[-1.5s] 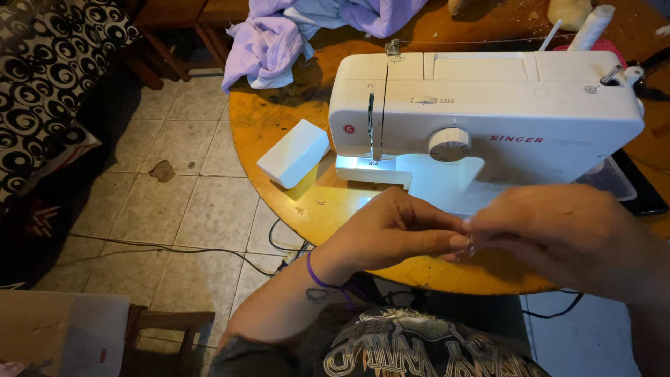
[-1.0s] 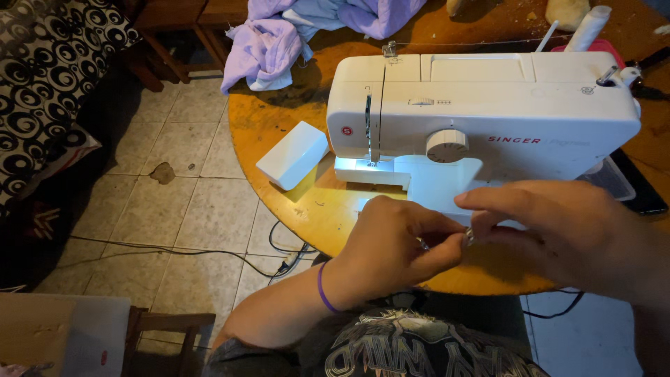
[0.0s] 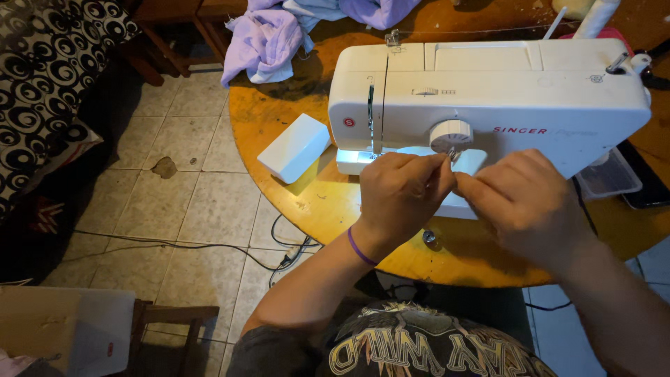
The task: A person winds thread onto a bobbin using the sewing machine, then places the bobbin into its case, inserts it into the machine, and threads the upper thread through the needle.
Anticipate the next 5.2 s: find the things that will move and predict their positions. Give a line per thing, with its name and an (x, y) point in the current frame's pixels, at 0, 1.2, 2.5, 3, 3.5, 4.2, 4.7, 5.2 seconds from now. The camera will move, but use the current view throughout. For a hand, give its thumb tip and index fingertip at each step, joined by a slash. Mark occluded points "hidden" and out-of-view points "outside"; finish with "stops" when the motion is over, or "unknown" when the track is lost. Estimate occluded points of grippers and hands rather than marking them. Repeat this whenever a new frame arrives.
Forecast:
small metal bobbin: (452, 156) (462, 172) (500, 146) (595, 96) (631, 54) hidden hidden hidden
left hand: (446, 159)/(441, 166) (458, 174)/(443, 191) (480, 146)/(478, 147) (577, 113)/(582, 58) (529, 62)/(527, 63) (503, 52)/(498, 55) (502, 55)/(492, 68) (500, 55)/(493, 68)
right hand: (474, 183)/(457, 181) (482, 188)/(474, 186) (503, 133)/(504, 129) (589, 124)/(601, 88) (618, 56)/(642, 49) (607, 56)/(627, 79) (597, 53)/(605, 46) (600, 50)/(601, 47)

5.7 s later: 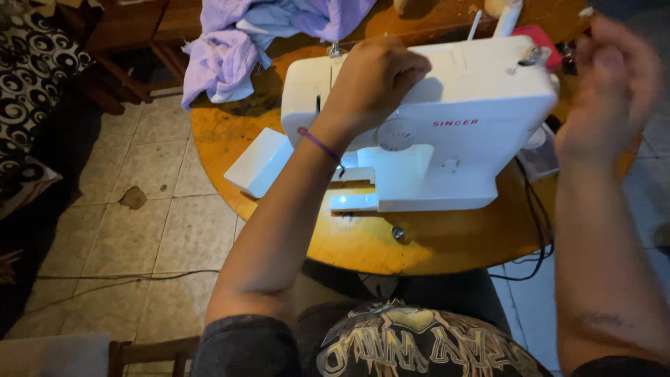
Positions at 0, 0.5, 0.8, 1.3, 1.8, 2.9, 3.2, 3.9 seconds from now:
left hand: (422, 70)/(419, 79) (421, 77)/(429, 77) (423, 78)/(430, 76) (421, 77)/(432, 73) (420, 78)/(432, 70) stops
right hand: (602, 56)/(605, 33) (522, 196)/(520, 188) (497, 205)/(494, 202) (499, 214)/(515, 196) (495, 213)/(510, 194) stops

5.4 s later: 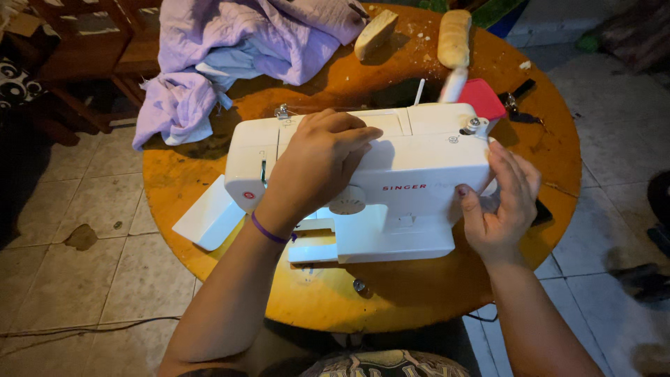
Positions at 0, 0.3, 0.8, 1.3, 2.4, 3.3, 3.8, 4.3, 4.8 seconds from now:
right hand: (462, 184)/(492, 155) (462, 184)/(490, 155) (462, 186)/(490, 156) (490, 169)/(506, 135) (481, 164)/(494, 114) (481, 165)/(477, 115) (483, 161)/(496, 111) (479, 160)/(494, 108) (477, 160)/(485, 110)

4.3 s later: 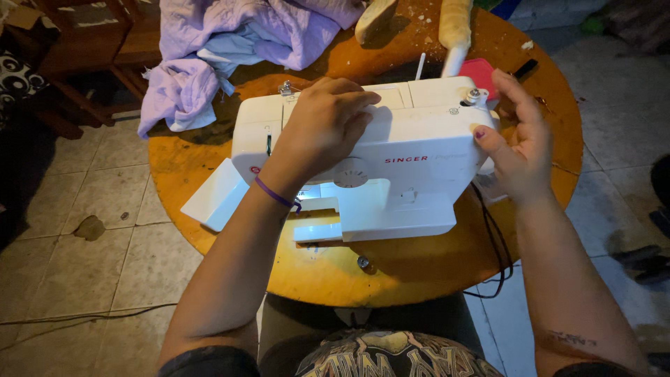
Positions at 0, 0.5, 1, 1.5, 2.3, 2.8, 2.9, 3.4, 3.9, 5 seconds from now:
right hand: (481, 129)/(496, 77) (479, 129)/(486, 80) (478, 129)/(483, 80) (477, 128)/(480, 83) (507, 62)/(491, 27) (512, 25)/(462, 35) (511, 27)/(460, 37) (519, 29)/(466, 36) (518, 31)/(462, 40) (506, 35)/(450, 46)

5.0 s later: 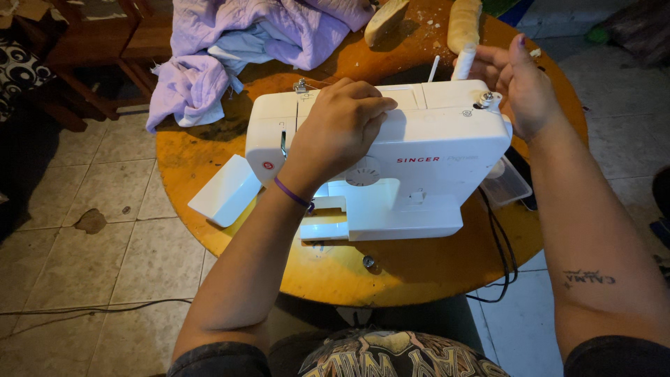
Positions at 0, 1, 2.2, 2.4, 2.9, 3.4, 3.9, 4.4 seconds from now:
right hand: (523, 40)/(465, 50) (518, 40)/(459, 56) (520, 41)/(461, 56) (522, 41)/(464, 54) (544, 33)/(484, 41) (507, 167)/(513, 109) (478, 213)/(495, 166) (489, 216)/(503, 174)

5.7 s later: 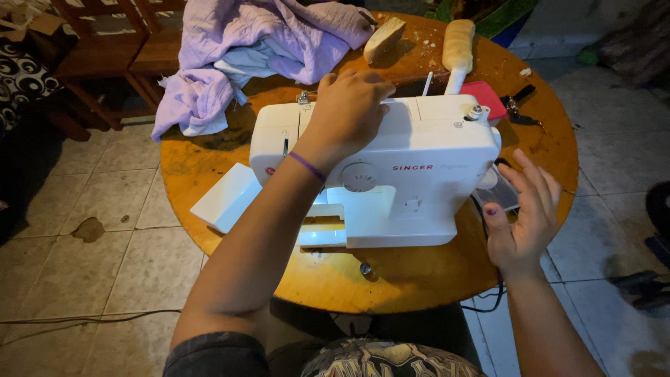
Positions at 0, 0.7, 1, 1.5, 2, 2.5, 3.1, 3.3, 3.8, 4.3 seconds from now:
left hand: (384, 109)/(389, 101) (287, 201)/(263, 140) (289, 198)/(261, 143) (290, 197)/(259, 144) (290, 196)/(260, 141) (283, 194)/(262, 144) stops
right hand: (493, 205)/(502, 170) (466, 197)/(502, 151) (463, 198)/(500, 151) (460, 199)/(499, 153) (459, 197)/(501, 151) (480, 178)/(504, 144) (504, 135)/(504, 123) (508, 109)/(500, 95) (478, 117)/(475, 104) (477, 115)/(472, 105)

